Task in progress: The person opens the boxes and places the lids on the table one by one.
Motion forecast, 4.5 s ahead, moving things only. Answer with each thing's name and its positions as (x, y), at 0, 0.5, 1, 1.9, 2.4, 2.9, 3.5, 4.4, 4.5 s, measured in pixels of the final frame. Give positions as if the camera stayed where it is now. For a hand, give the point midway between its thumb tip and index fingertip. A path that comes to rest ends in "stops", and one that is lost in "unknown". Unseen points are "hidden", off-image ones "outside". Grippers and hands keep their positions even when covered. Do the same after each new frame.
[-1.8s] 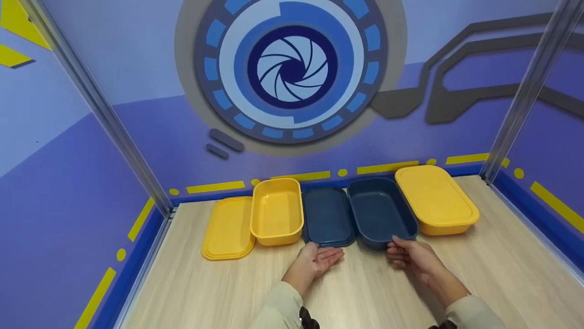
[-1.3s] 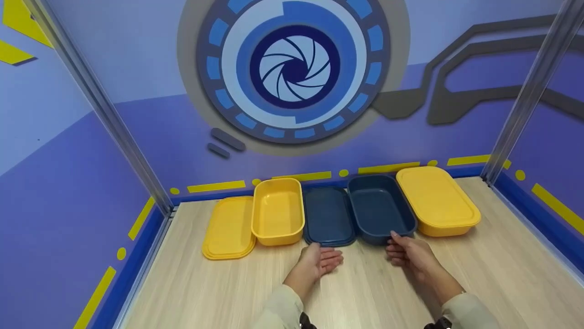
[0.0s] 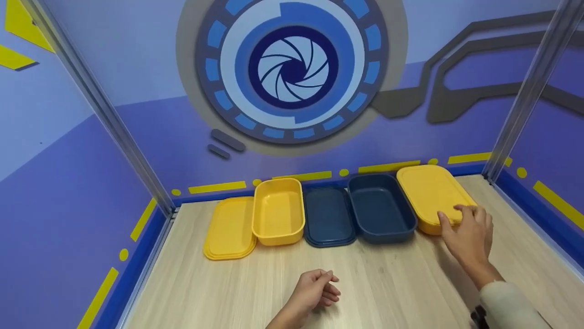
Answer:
large yellow box: (438, 210) (436, 209) (437, 210) (448, 230) (453, 239) stops
large yellow lid: (437, 195) (435, 195) (436, 195) (450, 217) (455, 227) stops
left hand: (339, 279) (333, 278) (331, 276) (328, 277) (327, 279) (338, 281) (392, 283) (434, 261) (437, 259)
right hand: (450, 214) (452, 209) (452, 210) (468, 239) (474, 251) stops

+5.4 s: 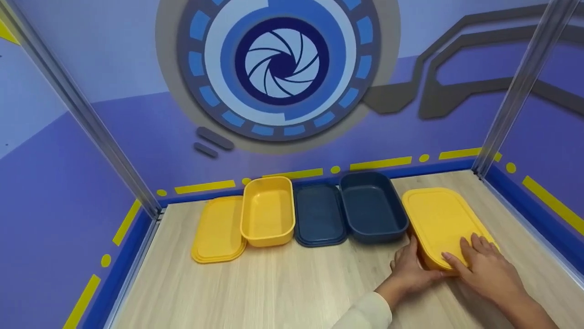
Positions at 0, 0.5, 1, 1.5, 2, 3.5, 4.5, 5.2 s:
large yellow lid: (449, 226) (450, 226) (450, 226) (451, 226) (451, 226) (451, 225) (458, 218) (469, 201)
right hand: (455, 250) (450, 261) (449, 261) (448, 260) (445, 264) (446, 259) (461, 244) (493, 228)

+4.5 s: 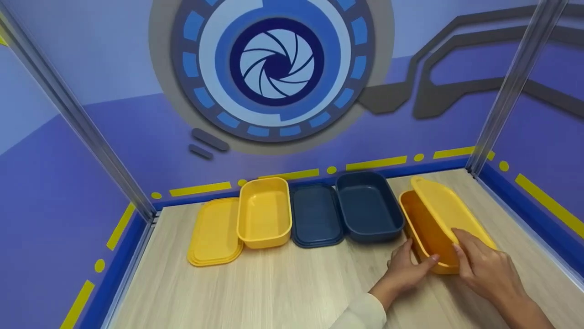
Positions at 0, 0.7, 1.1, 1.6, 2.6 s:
large yellow lid: (454, 217) (464, 199) (478, 206) (486, 206) (498, 218)
right hand: (457, 242) (488, 226) (506, 220) (523, 218) (543, 223)

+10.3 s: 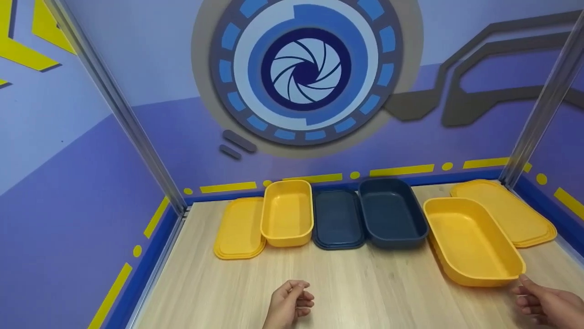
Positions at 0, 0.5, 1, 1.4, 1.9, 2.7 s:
large yellow box: (473, 242) (472, 242) (472, 239) (467, 232) (458, 218) hidden
right hand: (519, 289) (500, 284) (498, 279) (493, 268) (481, 250) unknown

